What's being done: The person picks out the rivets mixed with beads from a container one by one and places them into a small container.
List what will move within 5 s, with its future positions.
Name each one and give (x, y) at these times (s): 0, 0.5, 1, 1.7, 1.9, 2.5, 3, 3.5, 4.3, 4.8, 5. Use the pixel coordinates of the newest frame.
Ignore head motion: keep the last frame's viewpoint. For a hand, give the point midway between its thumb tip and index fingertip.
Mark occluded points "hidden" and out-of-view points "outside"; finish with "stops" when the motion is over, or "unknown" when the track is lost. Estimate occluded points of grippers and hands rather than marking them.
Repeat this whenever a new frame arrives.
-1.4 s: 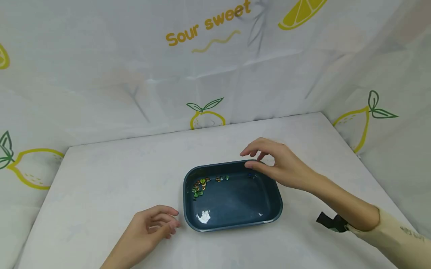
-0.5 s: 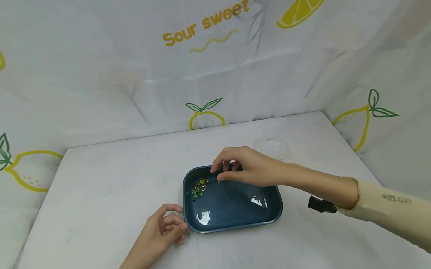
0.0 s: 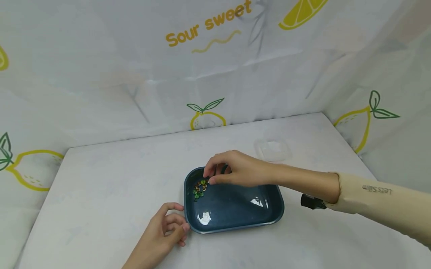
small metal rivet: hidden hidden hidden hidden hidden hidden hidden (206, 192) (205, 189) (207, 182) (210, 176)
right hand: (212, 182) (208, 186) (207, 188) (208, 192) (208, 192) (208, 193) (210, 194) (211, 193) (210, 191) (214, 184) (218, 179)

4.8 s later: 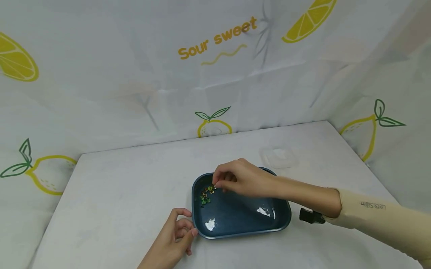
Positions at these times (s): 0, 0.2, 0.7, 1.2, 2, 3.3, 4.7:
small metal rivet: (214, 187) (218, 181) (234, 164) (248, 152) (266, 145) (277, 147) hidden
right hand: (221, 188) (225, 183) (242, 166) (256, 155) (273, 147) (285, 149) (283, 149)

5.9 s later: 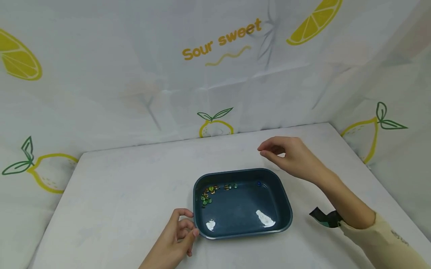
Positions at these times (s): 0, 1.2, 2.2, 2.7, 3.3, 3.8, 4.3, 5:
right hand: (267, 154) (227, 183) (212, 198) (210, 205) (209, 208) stops

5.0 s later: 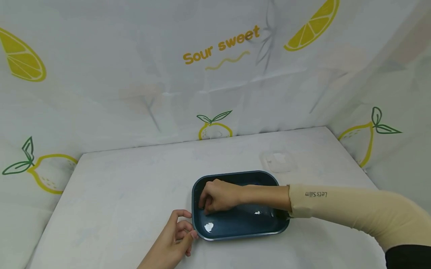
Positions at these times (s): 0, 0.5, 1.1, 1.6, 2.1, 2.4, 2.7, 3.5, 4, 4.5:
right hand: (208, 212) (210, 214) (210, 219) (209, 222) (210, 223) (213, 220) (212, 221) (210, 225) (212, 222) (215, 216)

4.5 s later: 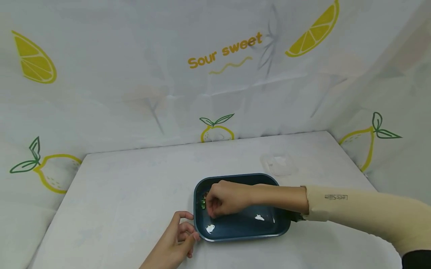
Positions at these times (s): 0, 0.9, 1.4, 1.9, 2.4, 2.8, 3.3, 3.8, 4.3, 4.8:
small metal rivet: (212, 217) (218, 203) (225, 187) (238, 175) (258, 161) (271, 154) (280, 148) (281, 148) (280, 150) (278, 154)
right hand: (216, 217) (223, 204) (233, 190) (245, 177) (265, 163) (279, 157) (289, 151) (289, 150) (288, 152) (285, 156)

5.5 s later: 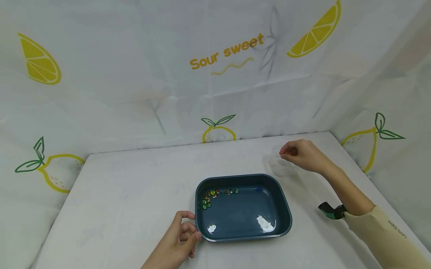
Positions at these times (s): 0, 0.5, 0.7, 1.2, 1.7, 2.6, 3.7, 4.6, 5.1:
right hand: (286, 157) (283, 156) (280, 156) (273, 160) (263, 167) (241, 185) (233, 198) stops

